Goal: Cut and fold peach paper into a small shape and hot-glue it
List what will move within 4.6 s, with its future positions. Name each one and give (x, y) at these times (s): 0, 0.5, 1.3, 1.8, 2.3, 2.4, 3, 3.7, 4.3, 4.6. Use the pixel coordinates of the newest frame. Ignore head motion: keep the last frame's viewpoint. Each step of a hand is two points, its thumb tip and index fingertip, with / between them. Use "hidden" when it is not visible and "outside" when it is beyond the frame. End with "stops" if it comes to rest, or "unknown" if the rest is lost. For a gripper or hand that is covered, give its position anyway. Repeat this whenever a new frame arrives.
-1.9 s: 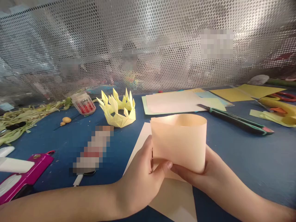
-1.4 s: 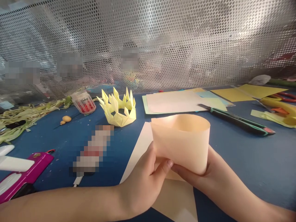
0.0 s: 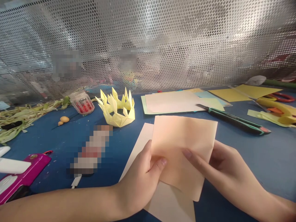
folded peach paper: (182, 154) (192, 173) (190, 183) (186, 182) (174, 179) (173, 179) (174, 180) (172, 178) stops
left hand: (168, 154)/(170, 145) (164, 159)/(169, 163) (160, 167)/(165, 173) (157, 163)/(154, 172) (147, 167)/(145, 176) (142, 166)/(141, 176) (150, 165)/(135, 165) (144, 161)/(135, 169) (145, 161)/(143, 155) (148, 160)/(156, 171)
right hand: (182, 155)/(180, 160) (210, 142)/(205, 121) (201, 143)/(195, 144) (189, 137)/(186, 142) (178, 140)/(179, 148) (178, 141)/(180, 150) (184, 145)/(189, 157) (184, 148)/(188, 157) (183, 150)/(180, 157) (182, 150)/(176, 159)

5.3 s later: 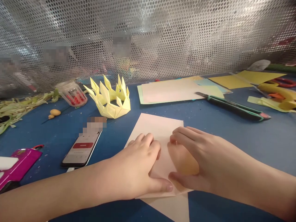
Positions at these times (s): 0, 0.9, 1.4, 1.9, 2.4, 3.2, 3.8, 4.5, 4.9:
folded peach paper: (166, 168) (168, 168) (170, 168) (170, 168) (171, 169) (170, 171) (170, 171) (164, 166) (155, 135)
black and teal utility knife: (235, 106) (235, 106) (235, 106) (235, 106) (235, 106) (235, 106) (235, 106) (226, 99) (223, 96)
left hand: (174, 188)/(157, 166) (175, 183)/(162, 172) (188, 198)/(164, 170) (188, 185)/(164, 168) (171, 204)/(164, 171) (171, 200)/(164, 175) (145, 215)/(163, 173) (154, 170)/(162, 130) (144, 129)/(141, 126)
right hand: (171, 171)/(176, 152) (177, 169)/(171, 157) (199, 202)/(174, 159) (175, 184)/(169, 152) (185, 190)/(168, 157) (174, 188)/(171, 153) (208, 200)/(172, 156) unknown

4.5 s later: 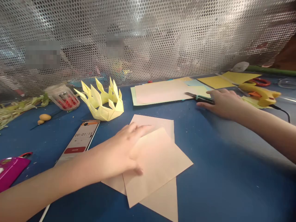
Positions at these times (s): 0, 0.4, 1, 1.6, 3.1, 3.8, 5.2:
folded peach paper: (154, 164) (145, 135) (141, 138) (140, 143) (142, 156) (141, 162) (140, 163)
black and teal utility knife: (210, 98) (208, 96) (184, 125) (183, 126) (186, 123) stops
left hand: (144, 168)/(153, 130) (135, 130)/(132, 127) (131, 129)/(131, 125) (158, 150)/(155, 128) (163, 161)/(164, 136) (165, 162)/(163, 136) (164, 159)/(166, 138)

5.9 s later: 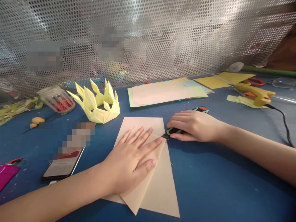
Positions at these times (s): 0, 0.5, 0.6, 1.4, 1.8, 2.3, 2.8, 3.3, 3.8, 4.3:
black and teal utility knife: (184, 124) (185, 125) (184, 125) (184, 128) (184, 129) (182, 132) (182, 134) (179, 133) (178, 133) (177, 136)
right hand: (170, 135)/(170, 131) (171, 137)/(170, 132) (171, 137)/(169, 133) (170, 140)/(169, 134) (170, 142)/(170, 136) (170, 147)/(168, 138) (168, 149)/(166, 140) (168, 149)/(165, 138) (165, 156)/(162, 140) (166, 156)/(162, 142)

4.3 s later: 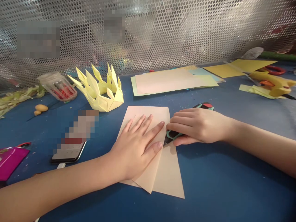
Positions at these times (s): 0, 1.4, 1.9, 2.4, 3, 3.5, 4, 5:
black and teal utility knife: (186, 124) (185, 128) (185, 132) (186, 133) stops
right hand: (174, 143)/(169, 131) (174, 152)/(169, 137) (172, 157)/(169, 139) (171, 156)/(169, 140) (172, 159)/(169, 141) (171, 158)/(171, 141) (172, 158)/(170, 141) (173, 159)/(173, 144)

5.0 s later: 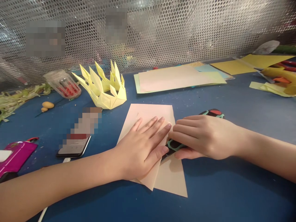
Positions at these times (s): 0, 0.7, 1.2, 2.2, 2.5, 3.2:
folded peach paper: (143, 149) (143, 149) (151, 137) (149, 129) (148, 128) (179, 163)
black and teal utility knife: (190, 133) (190, 135) (190, 130) (203, 124) (205, 118) (189, 123)
left hand: (170, 147)/(170, 125) (173, 149)/(170, 125) (173, 190)/(167, 114) (163, 115)/(152, 132) (168, 108)/(159, 121) (152, 123)/(148, 134)
right hand: (176, 158)/(176, 143) (178, 158)/(178, 144) (185, 135)/(177, 131) (186, 128)/(195, 119) (189, 124)/(188, 111) (186, 128)/(170, 116)

